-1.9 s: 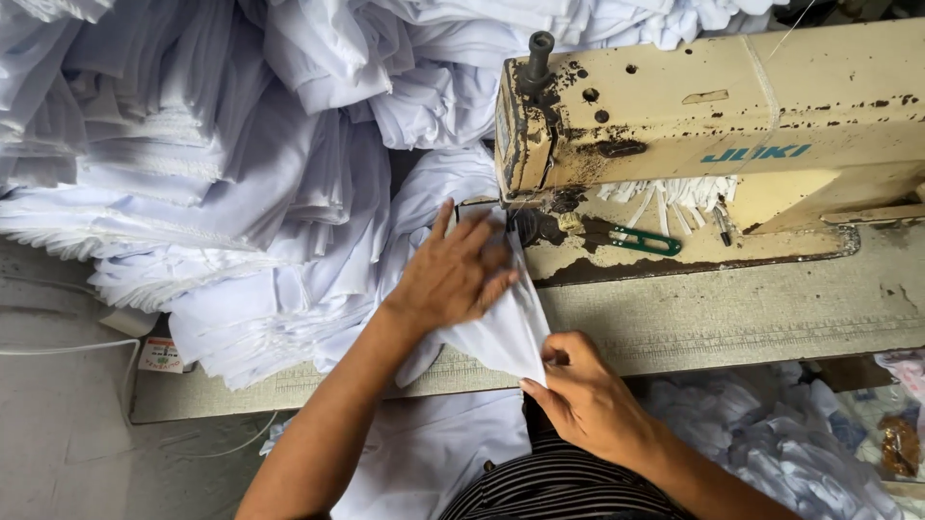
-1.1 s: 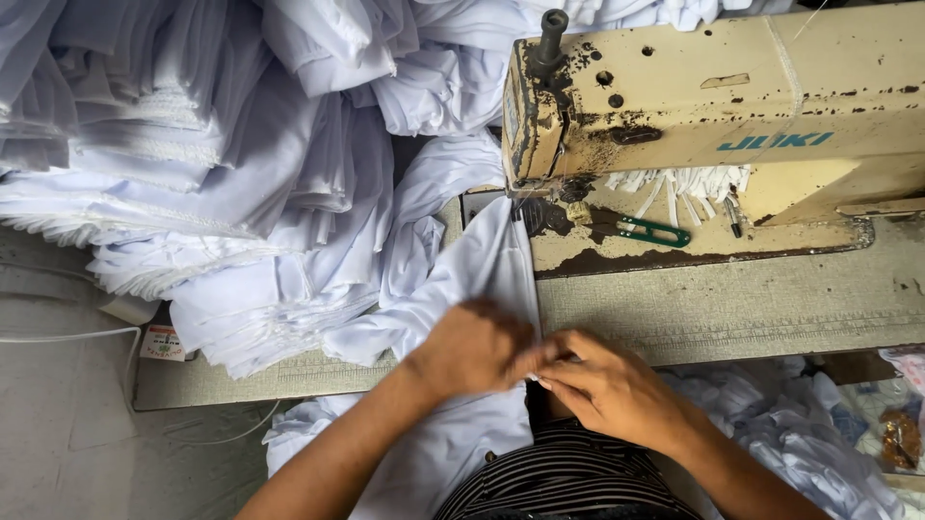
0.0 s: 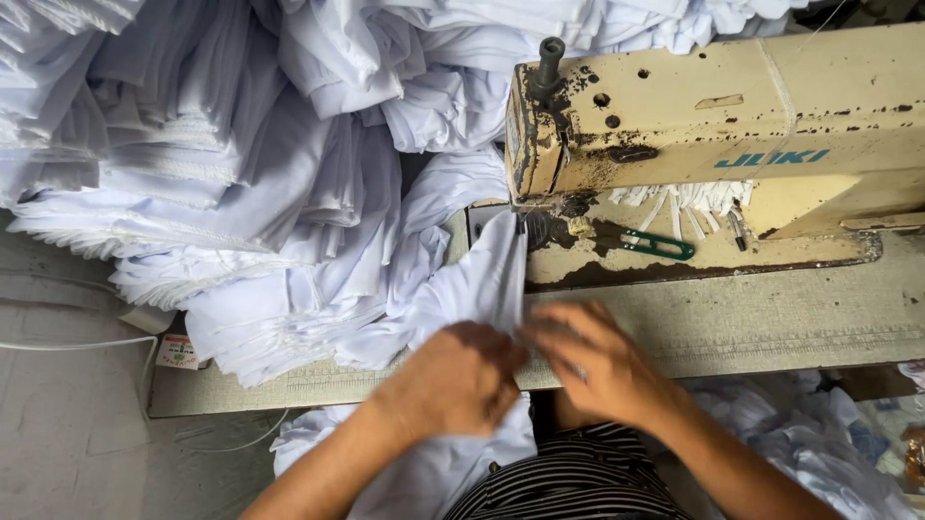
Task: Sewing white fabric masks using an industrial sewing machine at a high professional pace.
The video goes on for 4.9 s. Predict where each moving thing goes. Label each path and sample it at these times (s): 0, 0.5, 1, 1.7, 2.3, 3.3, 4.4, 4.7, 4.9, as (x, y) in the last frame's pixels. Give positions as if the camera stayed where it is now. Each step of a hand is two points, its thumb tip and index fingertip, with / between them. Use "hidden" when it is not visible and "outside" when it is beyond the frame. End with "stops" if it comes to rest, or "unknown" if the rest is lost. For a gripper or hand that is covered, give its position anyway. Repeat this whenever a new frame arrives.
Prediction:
white fabric mask piece: (460, 289) (464, 285) (472, 235) (462, 275) (462, 229) (444, 224) stops
white fabric mask piece: (455, 462) (455, 462) (455, 462) (455, 462) (455, 462) (476, 463) (411, 511) outside (517, 499)
left hand: (516, 381)/(506, 372) (520, 313)/(538, 291) (488, 279)/(500, 267) (517, 291)/(529, 279) (475, 289)/(490, 274) (449, 448)/(462, 445) outside outside outside/(444, 477)
right hand: (552, 352)/(532, 341) (546, 380)/(534, 367) (534, 286)/(521, 284) (543, 347)/(529, 339) (522, 384)/(501, 333) (523, 454)/(528, 435) outside/(548, 507) outside outside

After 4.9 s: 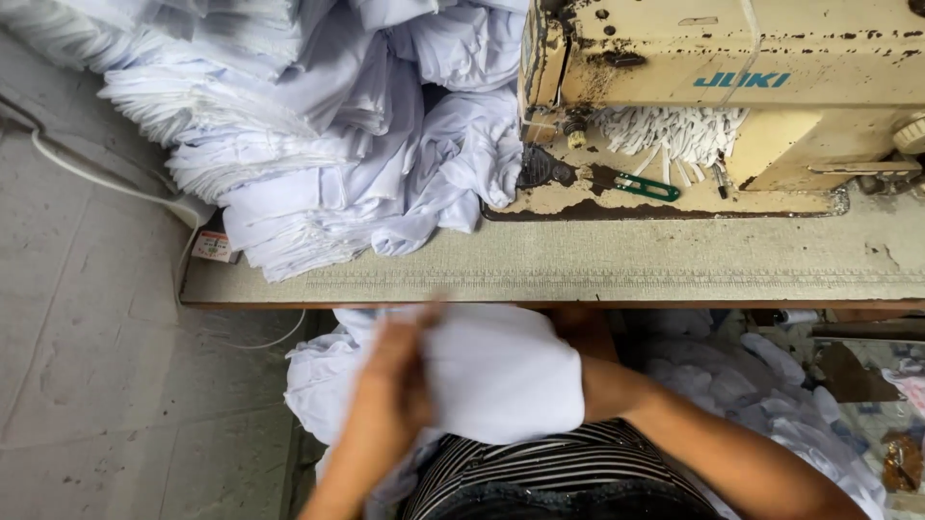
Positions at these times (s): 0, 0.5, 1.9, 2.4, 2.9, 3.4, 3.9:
white fabric mask piece: (499, 373) (551, 329) (536, 251) stops
white elastic strip: hidden hidden (689, 152) (560, 241) (477, 215) (511, 274) (498, 279)
left hand: (425, 389)/(439, 309) (533, 324)/(535, 285) (491, 194)/(497, 175) (496, 275)/(531, 233) (341, 225)/(351, 215) (512, 250)/(513, 215) (512, 226)/(521, 212)
right hand: (550, 411)/(519, 381) (568, 321)/(554, 310) (692, 160)/(691, 159) (613, 247)/(600, 229) (615, 219)/(609, 212) (533, 249)/(526, 240) (527, 232)/(519, 225)

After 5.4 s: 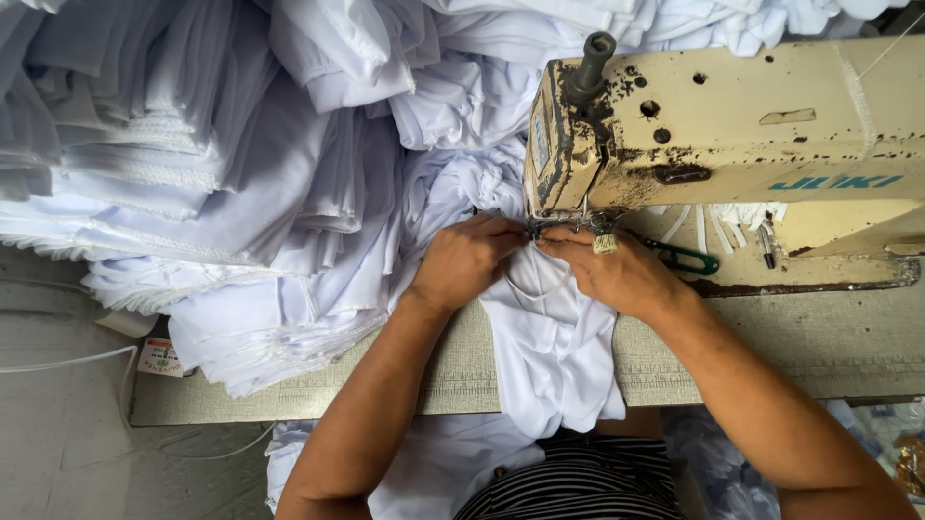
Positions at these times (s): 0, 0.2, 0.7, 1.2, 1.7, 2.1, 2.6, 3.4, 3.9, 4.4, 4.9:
white fabric mask piece: (552, 329) (552, 328) (557, 331) (564, 334) (500, 342) (506, 344) (504, 346) (474, 325) (465, 330) (471, 293) (468, 263)
green thread snips: (676, 257) (676, 257) (676, 257) (676, 257) (659, 239) (599, 244) (621, 256) (653, 263) stops
left hand: (508, 252)/(524, 248) (512, 244)/(524, 246) (555, 276)/(549, 236) (579, 287)/(555, 230) (535, 272)/(537, 259) (539, 264)/(553, 253) (521, 327)/(518, 299) (539, 320)/(528, 304) (554, 452)/(564, 411) (528, 328)/(551, 308) (494, 278)/(506, 254)
right hand: (570, 255)/(544, 253) (567, 251)/(544, 248) (716, 243)/(730, 245) outside/(895, 250) (666, 248)/(652, 233) (595, 258)/(616, 246) (592, 293)/(593, 252) (542, 413)/(544, 402) (575, 407)/(555, 380) (559, 385)/(544, 375) (551, 281)/(535, 275)

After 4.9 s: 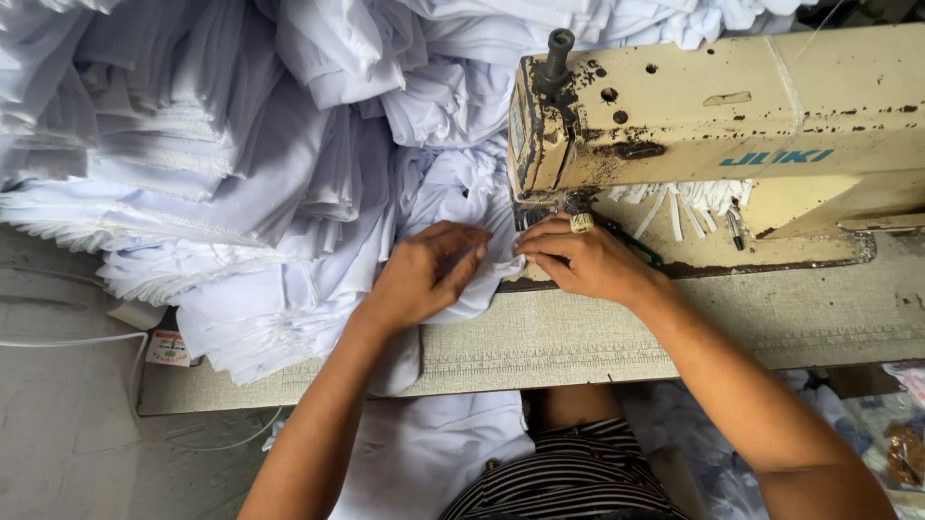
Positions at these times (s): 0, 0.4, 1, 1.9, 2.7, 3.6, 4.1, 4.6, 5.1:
white fabric mask piece: (460, 253) (464, 276) (464, 311) (461, 268) (471, 278) (464, 287) (466, 254) (456, 293) (462, 273)
left hand: (482, 258)/(493, 236) (565, 345)/(551, 315) (534, 402)/(559, 366) (516, 285)/(529, 267) (537, 302)/(535, 279) (522, 314)/(517, 305) (501, 270)/(517, 252) (545, 403)/(508, 398) (524, 293)/(538, 266)
right hand: (536, 262)/(521, 257) (515, 381)/(514, 367) (558, 361)/(555, 304) (549, 320)/(531, 316) (513, 376)/(516, 364) (543, 382)/(533, 370) (540, 307)/(526, 301) (544, 379)/(529, 370) (544, 351)/(532, 343)

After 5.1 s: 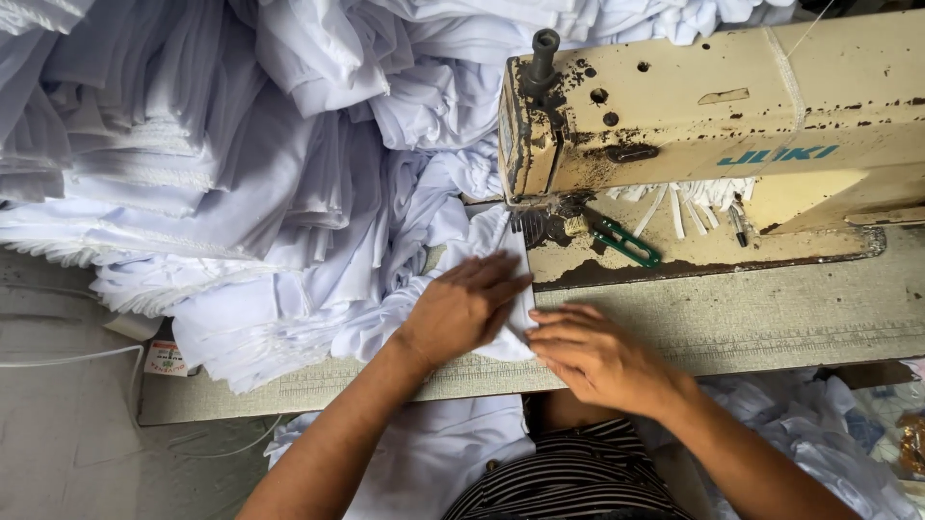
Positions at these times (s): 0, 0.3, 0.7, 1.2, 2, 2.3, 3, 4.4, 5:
white fabric mask piece: (455, 282) (468, 254) (454, 288) (461, 242) (434, 236) stops
white fabric mask piece: hidden (452, 447) (452, 447) (452, 447) (458, 444) (450, 438) (416, 508) (464, 494) (558, 377)
left hand: (519, 302)/(533, 274) (479, 288)/(491, 264) (511, 323)/(516, 305) (503, 273)/(513, 258) (491, 474)/(490, 468) (493, 460)/(496, 457) outside (345, 509)/(342, 447) (526, 320)/(524, 329)
right hand: (541, 360)/(529, 351) (529, 292)/(517, 284) (535, 382)/(522, 366) (534, 309)/(515, 307) (521, 463)/(515, 417) (517, 496)/(513, 428) outside (624, 509)/(598, 470) (574, 316)/(577, 331)

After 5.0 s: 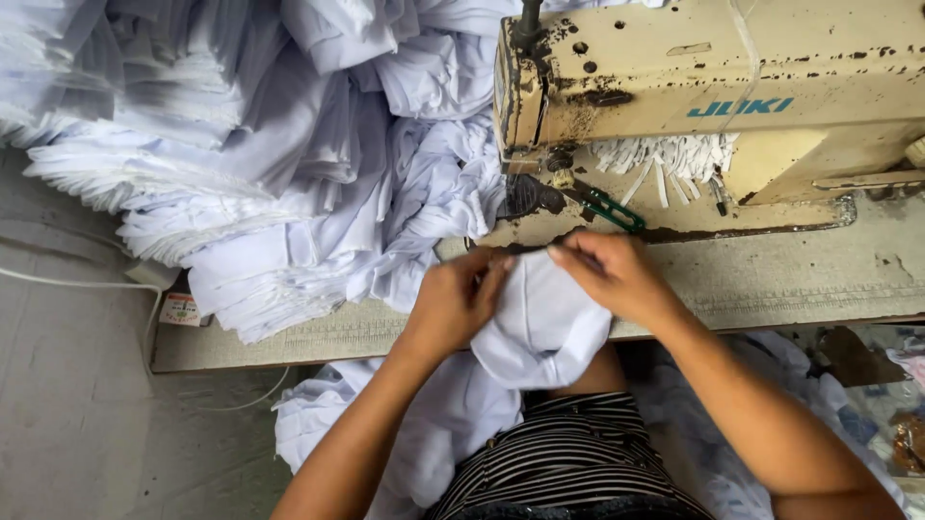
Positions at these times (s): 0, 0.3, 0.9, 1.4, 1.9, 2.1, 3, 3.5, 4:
white fabric mask piece: (539, 321) (529, 282) (527, 277) (520, 273) stops
white elastic strip: hidden hidden (639, 174) (607, 246) (465, 281) (463, 265) (494, 332) (508, 262) (508, 261)
left hand: (508, 260)/(507, 272) (495, 195)/(492, 190) (490, 178)/(494, 170) (571, 357)/(582, 281) (332, 319)/(332, 311) (315, 299)/(321, 286) (497, 282)/(502, 255) (498, 201)/(501, 200) (495, 212)/(493, 201)
right hand: (552, 257)/(556, 274) (534, 185)/(554, 201) (679, 173)/(664, 161) (572, 327)/(571, 324) (619, 252)/(623, 244) (614, 241)/(603, 235) (504, 281)/(498, 277) (515, 205)/(515, 206) (509, 213)/(512, 201)

